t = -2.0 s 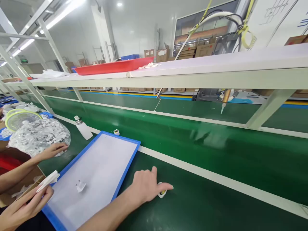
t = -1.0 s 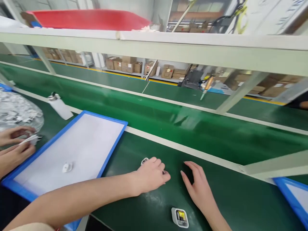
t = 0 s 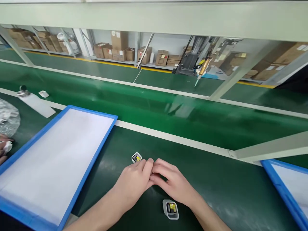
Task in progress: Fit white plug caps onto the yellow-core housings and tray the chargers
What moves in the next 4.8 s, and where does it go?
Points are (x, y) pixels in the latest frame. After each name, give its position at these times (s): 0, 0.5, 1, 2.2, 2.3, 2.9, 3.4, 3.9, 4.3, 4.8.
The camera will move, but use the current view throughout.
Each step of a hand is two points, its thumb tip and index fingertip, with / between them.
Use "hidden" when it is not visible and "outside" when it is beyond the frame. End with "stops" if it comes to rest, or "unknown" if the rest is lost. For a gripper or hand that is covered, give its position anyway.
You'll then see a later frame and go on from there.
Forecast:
white housing with yellow core: (147, 167) (147, 167) (156, 173) (158, 177) (158, 177) (158, 176) (164, 174) outside outside hidden
white housing with yellow core: (171, 209) (171, 209) (171, 209) (171, 209) (171, 209) (171, 209) (171, 209) (171, 209) (167, 214) (153, 202)
white two-pin plug cap: (102, 161) (165, 157) (174, 165) (158, 173) (158, 174) (159, 173) (168, 173) outside outside hidden
left hand: (151, 179)/(151, 166) (143, 177)/(152, 162) (161, 183)/(154, 166) (159, 181)/(159, 174) (159, 181)/(159, 175) (160, 180)/(160, 176) (157, 177)/(156, 168) (157, 182)/(156, 181) (167, 228)/(168, 206) (152, 209)/(154, 199)
right hand: (151, 179)/(148, 177) (164, 159)/(161, 153) (175, 166)/(171, 157) (167, 179)/(160, 175) (167, 179)/(159, 175) (168, 176)/(164, 185) (174, 173)/(172, 174) outside outside outside

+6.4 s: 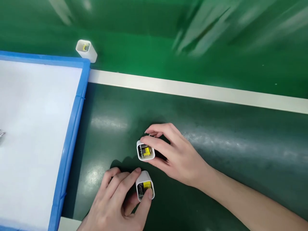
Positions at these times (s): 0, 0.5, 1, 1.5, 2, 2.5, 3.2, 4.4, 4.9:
white housing with yellow core: (145, 187) (146, 188) (147, 188) (143, 186) (144, 188) (139, 201) (143, 202) (148, 208) (148, 208)
white two-pin plug cap: (1, 135) (1, 135) (1, 135) (1, 135) (1, 135) (1, 135) hidden hidden (13, 134)
right hand: (146, 152)/(142, 143) (150, 151)/(145, 142) (153, 149)/(144, 139) (152, 150)/(141, 143) (164, 168)/(158, 165) (145, 201)/(144, 196) (221, 95)/(237, 69) (184, 166)/(185, 141) unknown

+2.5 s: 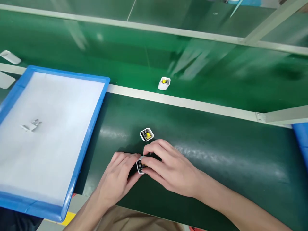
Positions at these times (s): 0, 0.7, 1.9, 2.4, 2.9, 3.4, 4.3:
white housing with yellow core: (141, 166) (143, 169) (146, 169) stops
white housing with yellow core: (165, 83) (165, 83) (165, 83) (165, 83) (165, 83) (177, 156) (179, 161)
white two-pin plug cap: (31, 126) hidden hidden (57, 119) (198, 186) (186, 158) (184, 162)
left hand: (139, 168)/(141, 157) (142, 173)/(144, 162) (42, 116)/(41, 111) (62, 121)/(60, 117) (194, 194)/(207, 167) (173, 157)/(174, 153) (173, 162)/(174, 156)
right hand: (145, 166)/(144, 165) (188, 101)/(195, 89) (171, 150)/(172, 133) unknown

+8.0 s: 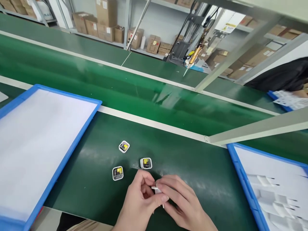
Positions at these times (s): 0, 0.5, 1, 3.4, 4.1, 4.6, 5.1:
white housing with yellow core: (146, 163) (149, 164) (155, 172) hidden hidden hidden hidden
white two-pin plug cap: (157, 191) (169, 158) (163, 171) hidden hidden hidden hidden
left hand: (166, 194)/(153, 186) (152, 169)/(146, 156) (153, 175)/(156, 168) (125, 150)/(127, 135) (127, 151)/(126, 142) (118, 180)/(116, 161) (116, 173)/(116, 164)
right hand: (163, 200)/(156, 188) (171, 160)/(166, 154) (163, 175)/(159, 170) unknown

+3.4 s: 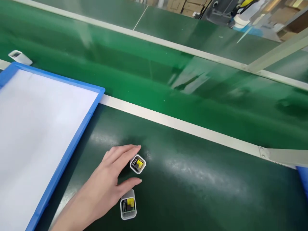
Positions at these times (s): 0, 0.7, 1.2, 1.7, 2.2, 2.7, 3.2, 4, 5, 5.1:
white housing with yellow core: (138, 164) (136, 164) (129, 167) stops
left hand: (137, 175)/(141, 149) (139, 172)/(138, 157) (126, 228)/(123, 194) (122, 212)/(123, 199) stops

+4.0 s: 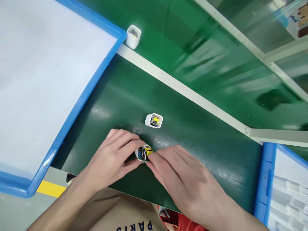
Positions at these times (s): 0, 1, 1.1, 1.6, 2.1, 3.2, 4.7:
white housing with yellow core: (143, 153) (144, 154) (143, 153) (142, 153) (143, 152) (149, 145) (142, 153)
white housing with yellow core: (133, 37) (133, 37) (133, 37) (133, 37) (133, 37) (191, 121) (174, 121)
white two-pin plug cap: hidden hidden hidden hidden outside outside (148, 150)
left hand: (142, 155)/(145, 147) (142, 156)/(146, 148) (142, 156)/(146, 148) (144, 157)/(144, 148) (145, 158)/(146, 149) (68, 132)/(75, 100) (150, 157)/(150, 150)
right hand: (156, 162)/(150, 165) (156, 163)/(148, 164) (155, 162)/(147, 164) (154, 151)/(154, 167) (148, 156)/(155, 154) (176, 126)/(179, 109) (149, 159)/(146, 157)

